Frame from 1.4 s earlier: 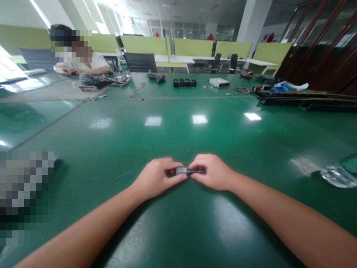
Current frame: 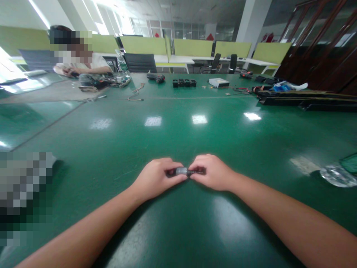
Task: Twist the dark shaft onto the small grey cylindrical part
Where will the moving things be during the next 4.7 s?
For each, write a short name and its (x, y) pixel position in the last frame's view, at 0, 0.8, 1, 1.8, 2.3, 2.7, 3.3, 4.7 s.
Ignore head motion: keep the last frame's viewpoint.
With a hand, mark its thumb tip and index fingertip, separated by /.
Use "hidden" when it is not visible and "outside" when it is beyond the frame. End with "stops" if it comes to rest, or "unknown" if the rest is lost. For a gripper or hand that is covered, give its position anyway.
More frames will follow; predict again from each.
right hand: (192, 176)/(190, 174) (193, 176)/(191, 175) (193, 177)/(191, 175) (193, 177)/(193, 175) (194, 177)/(194, 175) (195, 177)/(195, 176) (199, 176)/(199, 175) (201, 175)/(194, 168)

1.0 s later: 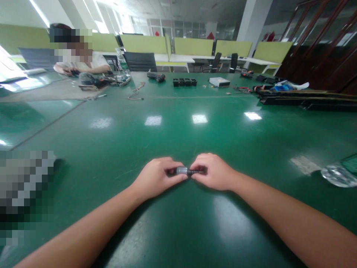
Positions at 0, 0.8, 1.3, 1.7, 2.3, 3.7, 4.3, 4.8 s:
right hand: (193, 177)/(192, 175) (194, 176)/(193, 175) (194, 176)/(195, 174) (196, 176)/(196, 175) (199, 176)/(199, 175) (202, 175)/(194, 168) (197, 177)/(193, 168) (193, 176)/(190, 173)

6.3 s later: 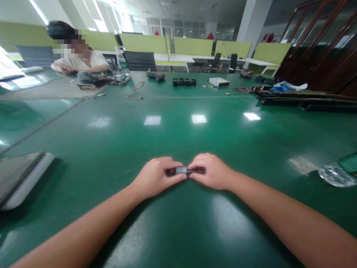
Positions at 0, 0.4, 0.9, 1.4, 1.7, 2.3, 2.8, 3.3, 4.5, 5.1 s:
right hand: (190, 176)/(188, 174) (191, 176)/(189, 175) (192, 177)/(190, 175) (192, 177)/(192, 174) (194, 177)/(194, 175) (198, 177)/(198, 174) (206, 174)/(205, 172) (205, 175)/(205, 173) (193, 179)/(189, 172) (191, 176)/(189, 173)

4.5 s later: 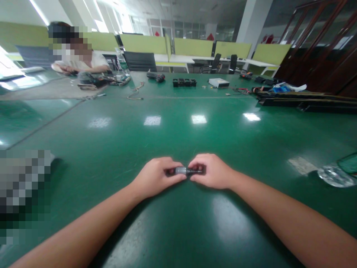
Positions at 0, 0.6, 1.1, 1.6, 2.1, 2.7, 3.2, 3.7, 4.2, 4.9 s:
right hand: (193, 179)/(189, 172) (190, 175)/(188, 173) (190, 176)/(190, 174) (191, 175)/(190, 174) (191, 175)/(191, 174) (191, 176)/(193, 174) (192, 176)/(193, 174) (193, 176)/(195, 175) (195, 177)/(196, 174) (199, 177)/(200, 174)

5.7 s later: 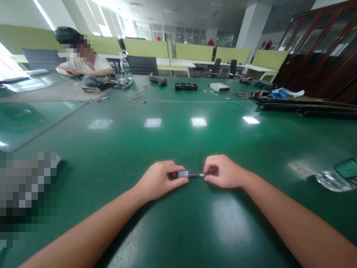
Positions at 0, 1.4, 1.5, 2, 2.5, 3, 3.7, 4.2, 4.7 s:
right hand: (207, 179)/(207, 177) (196, 179)/(191, 173) (196, 179)/(191, 174) (193, 178)/(190, 175) (193, 178)/(190, 174) (193, 179)/(191, 176) (194, 180)/(193, 178) (195, 181)/(194, 179) (198, 181)/(195, 179)

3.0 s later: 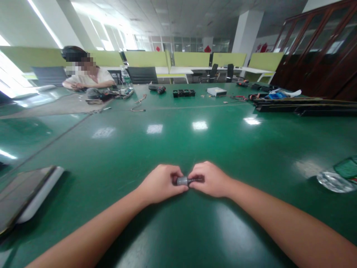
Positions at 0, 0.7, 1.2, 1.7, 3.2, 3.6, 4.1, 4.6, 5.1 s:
right hand: (190, 186)/(188, 183) (191, 187)/(190, 185) (192, 187)/(191, 185) (195, 187)/(193, 186) (200, 186)/(199, 184) (201, 185)/(201, 184) (206, 183)/(206, 182) (206, 183)/(205, 182) (199, 185)/(187, 173)

